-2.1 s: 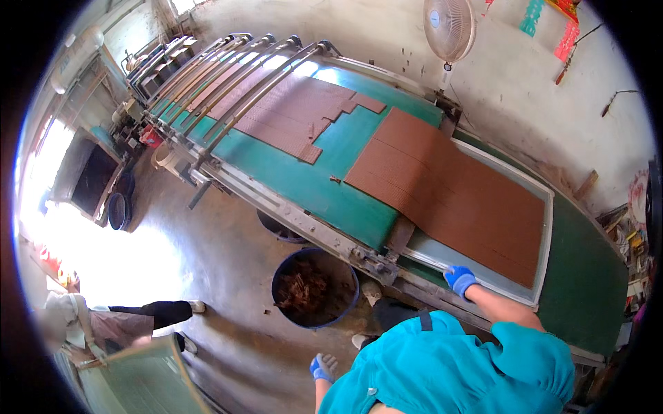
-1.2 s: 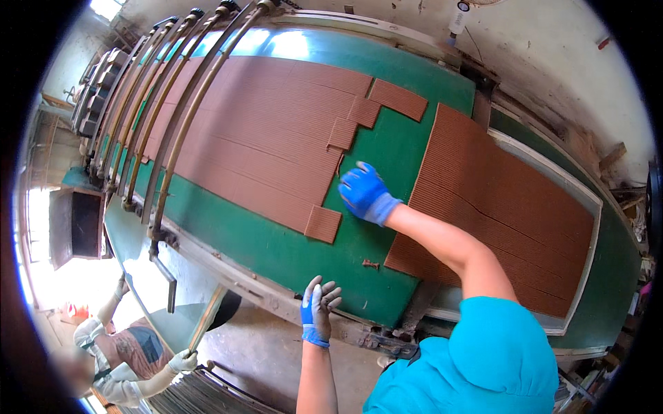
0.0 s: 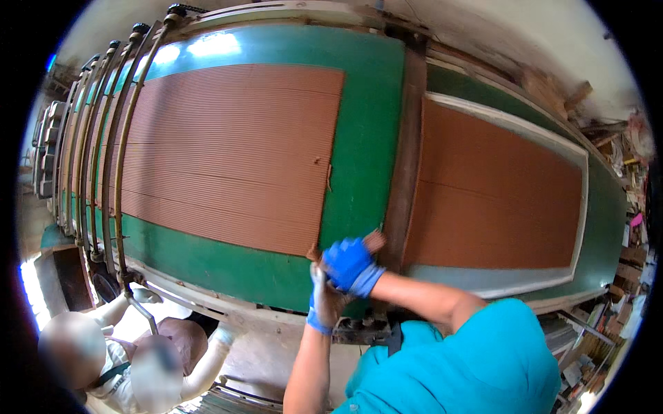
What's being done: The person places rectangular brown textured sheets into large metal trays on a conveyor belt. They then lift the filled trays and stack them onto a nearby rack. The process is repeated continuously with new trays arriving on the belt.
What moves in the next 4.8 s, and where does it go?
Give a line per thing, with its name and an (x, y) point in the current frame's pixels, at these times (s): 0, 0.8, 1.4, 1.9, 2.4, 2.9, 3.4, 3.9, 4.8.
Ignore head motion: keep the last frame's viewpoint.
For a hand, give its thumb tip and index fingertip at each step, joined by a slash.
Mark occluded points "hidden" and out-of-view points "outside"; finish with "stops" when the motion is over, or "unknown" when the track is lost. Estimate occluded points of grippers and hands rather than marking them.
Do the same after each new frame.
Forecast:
white-framed mesh tray with brown sheet: (497, 195) (497, 195) (497, 195) (497, 195) (545, 213) (593, 267) (577, 380) outside outside
left hand: (319, 268)/(335, 257) (286, 369)/(290, 361) (361, 356)/(361, 348) (457, 167)/(455, 159) (439, 81)/(425, 83) (543, 160)/(527, 170) (565, 271)/(555, 267) (550, 331)/(544, 317) (544, 359)/(537, 357)
right hand: (328, 265)/(336, 262) (370, 287)/(372, 282) (325, 374)/(312, 360) (459, 296)/(449, 312) (483, 295)/(470, 301) (530, 332)/(521, 328) (514, 380)/(506, 375) (503, 413)/(495, 409) outside

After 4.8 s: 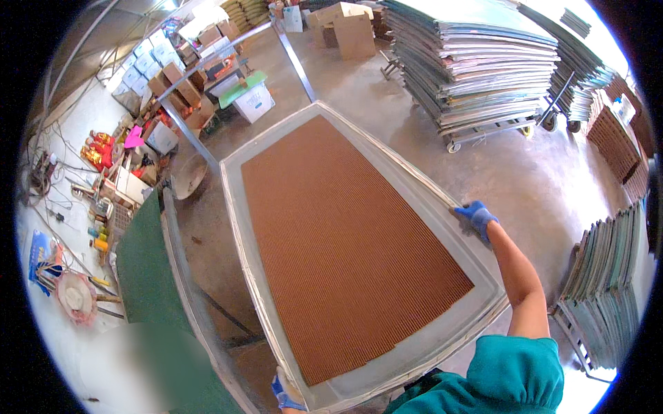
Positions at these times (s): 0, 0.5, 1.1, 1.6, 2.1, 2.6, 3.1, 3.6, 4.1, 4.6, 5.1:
white-framed mesh tray with brown sheet: (342, 248) (342, 240) (347, 204) stops
left hand: (277, 370)/(289, 364) (310, 379)/(313, 376) outside outside outside outside unknown
right hand: (451, 210)/(459, 220) (448, 233)/(455, 225) (358, 410)/(351, 407) outside outside outside outside unknown

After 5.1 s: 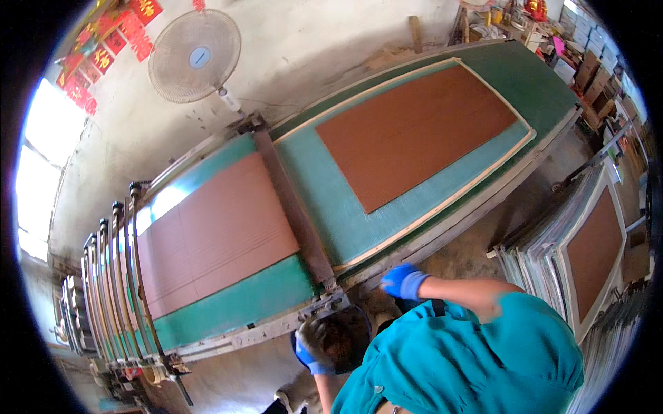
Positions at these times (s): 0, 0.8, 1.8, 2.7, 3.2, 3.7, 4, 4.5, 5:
wood-framed green mesh tray with brown sheet: (409, 140) (422, 132) (493, 128) (591, 232) (613, 249) (601, 245) (602, 238) stops
left hand: (298, 331)/(307, 322) (296, 137)/(289, 139) (367, 92)/(368, 97) (539, 172)/(537, 183) (575, 200)/(573, 208) (539, 216)/(538, 218) (521, 237)/(520, 240) (419, 368)/(424, 368) (409, 381)/(412, 378)
right hand: (383, 287)/(389, 286) (417, 229)/(412, 239) (542, 218)/(539, 225) (602, 307)/(593, 312) (613, 313)/(606, 320) (590, 318)/(587, 327) (593, 292)/(593, 292) (538, 254)/(536, 249) (441, 240)/(439, 239)

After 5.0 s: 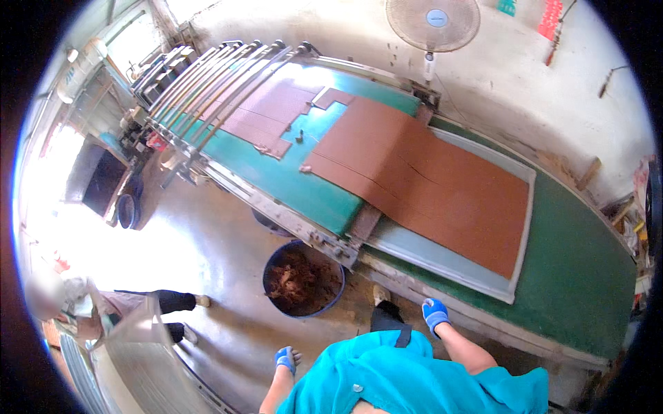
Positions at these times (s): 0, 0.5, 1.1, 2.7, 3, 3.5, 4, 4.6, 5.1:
gray-framed mesh tray with brown sheet: (456, 207) (456, 207) (456, 207) (456, 207) (456, 207) (456, 207) (456, 207) (456, 207) (533, 246)
bunch of brown sheet scraps: (326, 99) (326, 99) (326, 99) (318, 133) (287, 192) hidden hidden hidden hidden
left hand: (289, 346)/(293, 347) (293, 342)/(295, 340) (272, 258)/(280, 261) (299, 199)/(307, 208) (277, 215)/(294, 222) (225, 276)/(228, 279) (271, 292)/(274, 293) (415, 204)/(416, 204) (469, 155)/(466, 150)
right hand: (424, 303)/(425, 302) (394, 278)/(395, 280) (348, 187)/(349, 185) (328, 156)/(334, 157) (279, 223)/(285, 223) (322, 195)/(323, 197) (245, 259)/(244, 252) (438, 301)/(426, 303) (466, 295)/(451, 301)

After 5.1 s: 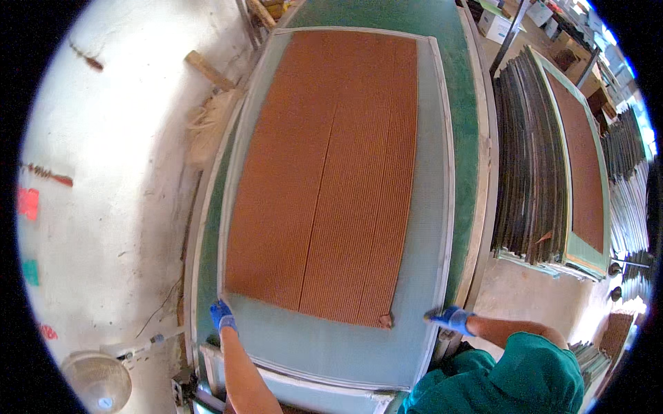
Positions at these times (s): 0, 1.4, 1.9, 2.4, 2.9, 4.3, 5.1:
gray-framed mesh tray with brown sheet: (329, 186) (596, 303) (621, 197) (620, 171) (599, 173) (591, 164) (591, 164)
left hand: (221, 300)/(215, 298) outside (558, 256)/(543, 249) (584, 174)/(573, 178) (549, 197)/(538, 202) (488, 413)/outside outside
right hand: (429, 318)/(433, 325) (599, 279)/(590, 288) (622, 243)/(616, 253) (626, 222)/(622, 232) (607, 235)/(607, 238) outside (417, 410)/(422, 410)

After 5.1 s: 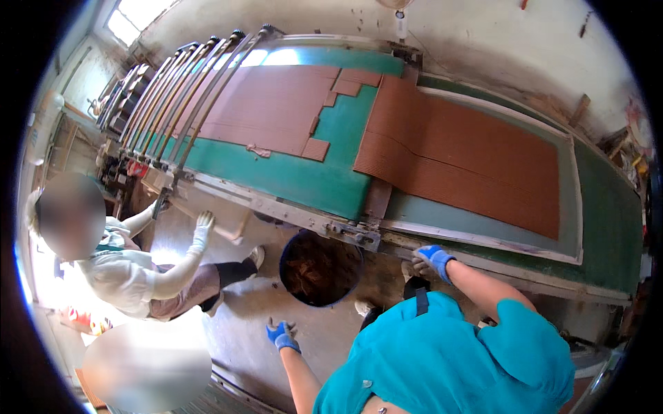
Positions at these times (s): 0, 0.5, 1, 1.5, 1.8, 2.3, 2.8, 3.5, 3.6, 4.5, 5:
pale-framed mesh tray with brown sheet: (487, 171) (487, 171) (487, 171) (487, 171) (487, 171) (487, 171) (487, 171) (537, 192) (545, 191) (545, 289) (550, 362)
bunch of brown sheet scraps: (347, 86) (347, 86) (347, 86) (372, 101) (350, 143) hidden hidden hidden hidden hidden hidden
left hand: (280, 319)/(271, 316) (307, 228)/(307, 224) (335, 176)/(335, 177) (362, 158)/(373, 161) (331, 200)/(344, 201) (267, 264)/(265, 261) (437, 141)/(434, 135) (447, 86)/(448, 92) (463, 86)/(463, 94) (480, 185)/(470, 193) (526, 253)/(516, 258)
right hand: (413, 253)/(414, 258) (371, 183)/(371, 173) (354, 129)/(353, 116) (365, 152)/(373, 154) (336, 200)/(344, 204) (329, 258)/(336, 259) (472, 252)/(459, 261) (504, 249)/(494, 258) (520, 258)/(512, 264) (522, 376)/(514, 374) outside

